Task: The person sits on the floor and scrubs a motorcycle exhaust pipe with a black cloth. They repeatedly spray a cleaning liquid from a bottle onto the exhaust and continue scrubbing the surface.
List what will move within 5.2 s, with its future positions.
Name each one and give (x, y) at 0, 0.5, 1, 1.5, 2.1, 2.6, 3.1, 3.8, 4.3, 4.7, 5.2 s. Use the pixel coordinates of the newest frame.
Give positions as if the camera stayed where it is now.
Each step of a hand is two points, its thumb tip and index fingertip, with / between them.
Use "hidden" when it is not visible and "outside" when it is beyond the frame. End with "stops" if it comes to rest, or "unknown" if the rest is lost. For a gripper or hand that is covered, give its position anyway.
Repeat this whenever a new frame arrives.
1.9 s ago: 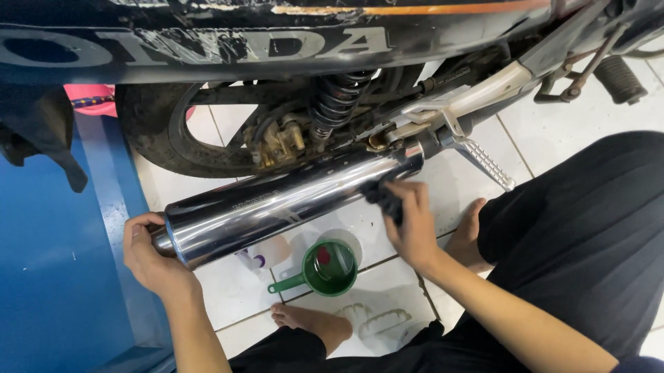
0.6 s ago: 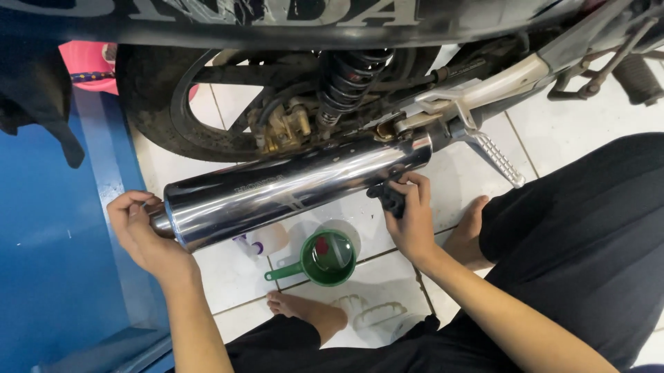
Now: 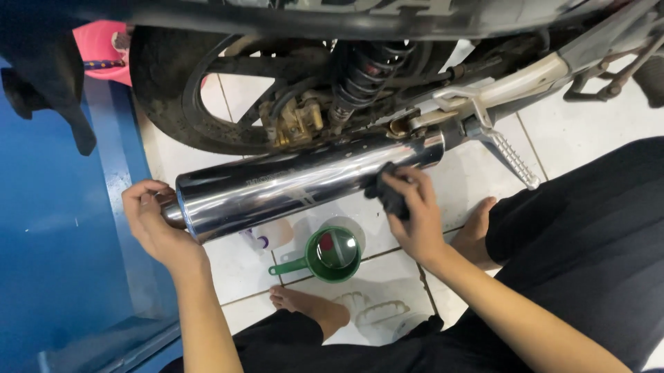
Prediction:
black cloth: (388, 191) (392, 165) (375, 177) (376, 165) (341, 167) (312, 195) (312, 209) (335, 201) (310, 204) (284, 217) (248, 225)
right hand: (392, 208)/(386, 177) (397, 181)/(398, 150) (365, 198)/(381, 156) (373, 174)/(378, 152) (343, 179)/(343, 154) (326, 202)/(295, 174) (324, 220)/(300, 195) (344, 206)/(328, 182) (311, 207)/(314, 198) (300, 230)/(281, 212) (263, 238)/(235, 220)

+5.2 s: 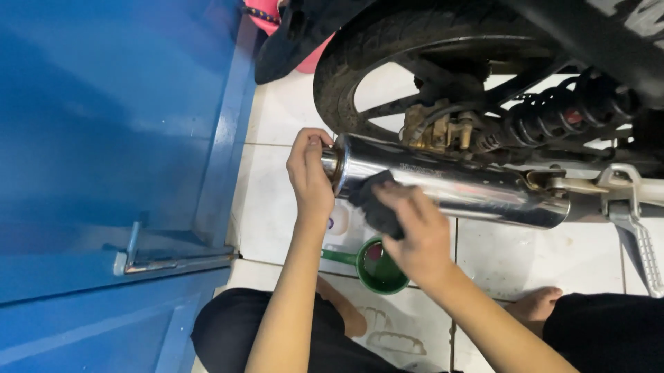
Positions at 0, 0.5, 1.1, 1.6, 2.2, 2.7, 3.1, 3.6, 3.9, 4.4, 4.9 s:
black cloth: (377, 204) (373, 188) (370, 154) (428, 205) (467, 273) (458, 270) (467, 269) (478, 267) (474, 289) (467, 286) (459, 271)
left hand: (314, 138)/(330, 147) (313, 138)/(330, 146) (315, 142)/(333, 148) (338, 155)/(329, 154) (472, 277)/(460, 255) (466, 267)/(455, 254) (477, 286)/(452, 256) (460, 257)/(467, 248) (454, 258)/(459, 258) (457, 280)/(430, 249) (452, 280)/(410, 242)
right hand: (379, 222)/(372, 195) (380, 208)/(374, 175) (367, 158)/(374, 145) (427, 212)/(425, 196) (481, 272)/(475, 239) (464, 272)/(472, 257) (498, 255)/(502, 248) (518, 269)/(521, 264) (522, 265)/(516, 260) (479, 289)/(499, 253) (474, 283)/(494, 240)

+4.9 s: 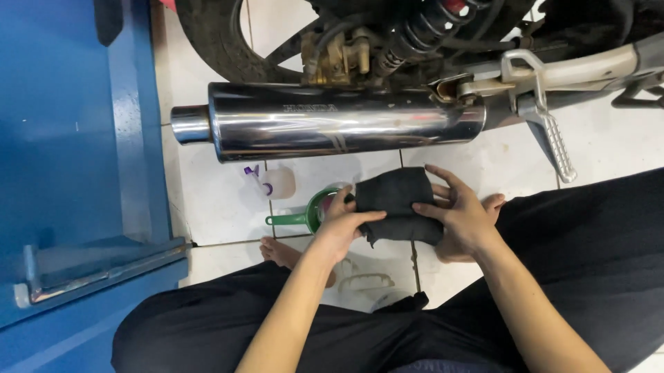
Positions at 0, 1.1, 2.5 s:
left hand: (390, 216)/(350, 188) (372, 189)/(368, 208) (389, 191)/(384, 189)
right hand: (410, 214)/(425, 166) (421, 203)/(416, 203) (416, 188)/(424, 181)

